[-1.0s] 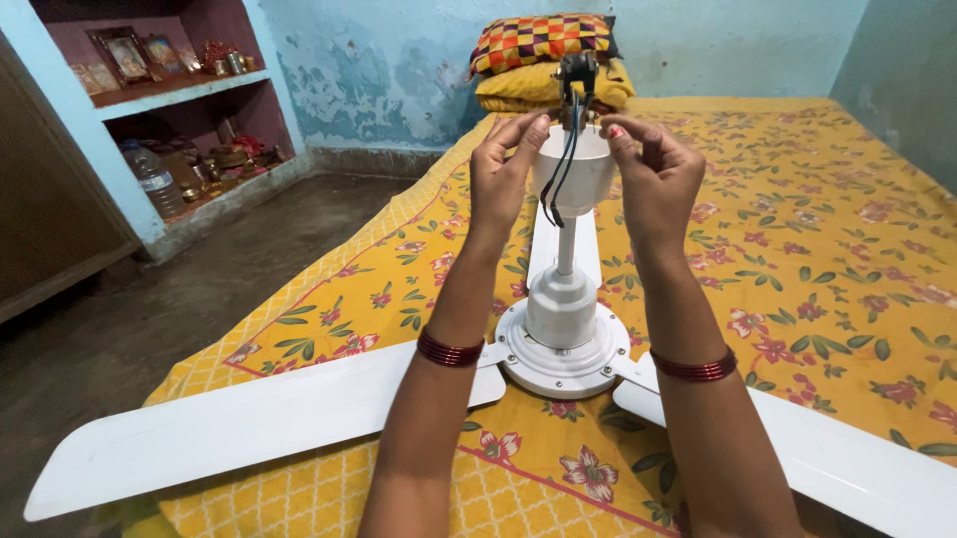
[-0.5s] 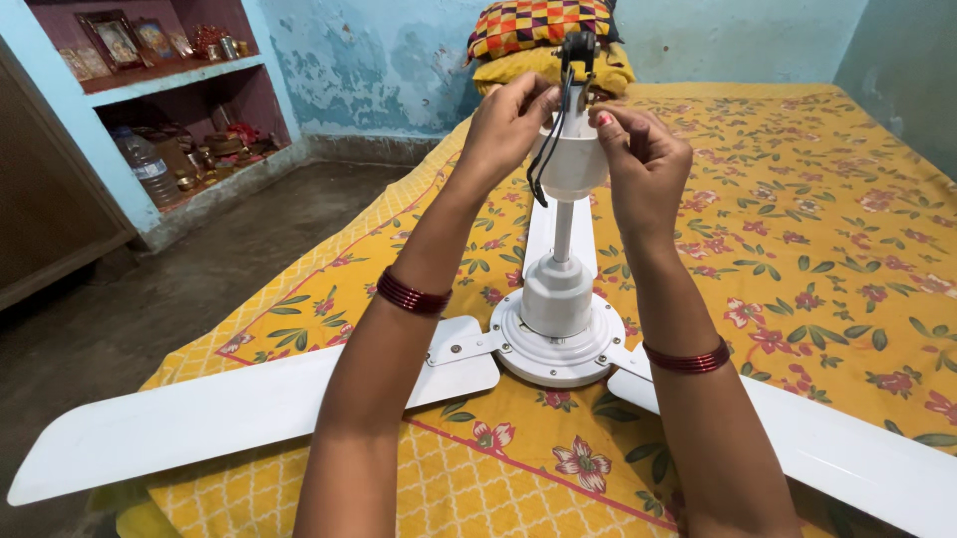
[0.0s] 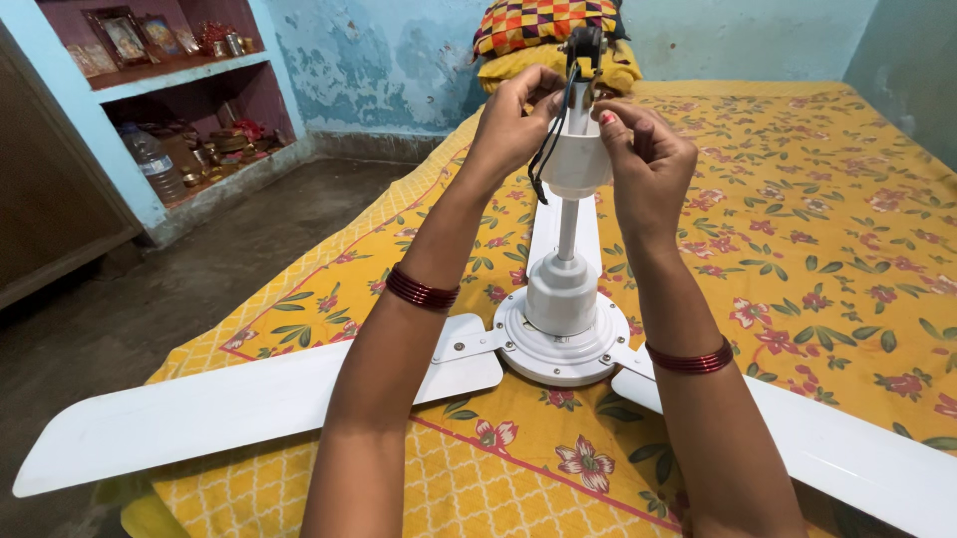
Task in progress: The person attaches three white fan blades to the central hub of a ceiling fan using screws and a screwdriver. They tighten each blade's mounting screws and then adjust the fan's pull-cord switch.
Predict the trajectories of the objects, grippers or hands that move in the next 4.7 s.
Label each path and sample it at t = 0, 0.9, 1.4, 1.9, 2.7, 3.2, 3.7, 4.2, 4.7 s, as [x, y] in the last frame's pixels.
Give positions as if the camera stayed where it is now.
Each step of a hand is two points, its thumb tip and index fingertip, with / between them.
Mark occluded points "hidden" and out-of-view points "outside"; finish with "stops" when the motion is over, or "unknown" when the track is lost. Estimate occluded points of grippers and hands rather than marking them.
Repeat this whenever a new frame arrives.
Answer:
left hand: [565, 92]/[566, 88] [553, 96]/[548, 88] [552, 98]/[549, 87] [555, 115]/[545, 105] [503, 121]/[498, 109] [571, 246]/[560, 231] [582, 241]/[563, 234] [570, 241]/[572, 231] [567, 239]/[575, 226]
right hand: [607, 115]/[599, 107] [614, 110]/[622, 102] [610, 110]/[607, 105] [613, 112]/[611, 102] [640, 114]/[640, 105] [628, 127]/[621, 146] [627, 207]/[623, 219] [572, 308]/[614, 304] [555, 309]/[602, 306]

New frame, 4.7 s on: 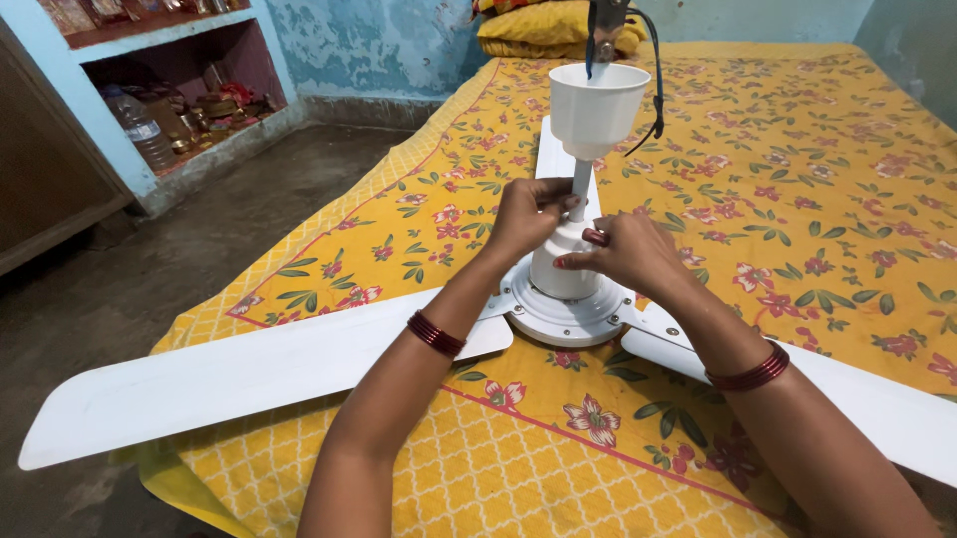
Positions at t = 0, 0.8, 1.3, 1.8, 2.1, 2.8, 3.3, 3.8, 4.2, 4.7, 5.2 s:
small thin screwdriver: hidden hidden hidden [615, 231] [566, 267] [542, 291] [520, 274] [606, 269] [680, 265] [662, 272] hidden
left hand: [572, 198]/[581, 184] [576, 198]/[582, 181] [572, 198]/[585, 183] [579, 198]/[580, 185] [552, 227]/[544, 208] [533, 257]/[524, 253] [507, 260]/[501, 256] [484, 368]/[452, 282] [486, 366]/[452, 284] [488, 366]/[453, 284] [499, 307]/[488, 300]
right hand: [560, 269]/[607, 265] [564, 270]/[616, 263] [564, 270]/[617, 264] [594, 203]/[612, 235] [542, 247]/[542, 270] [552, 293]/[526, 289] [549, 323]/[512, 286] [618, 325]/[567, 300] [712, 300]/[684, 281] [657, 321]/[662, 294] [613, 326]/[630, 318]

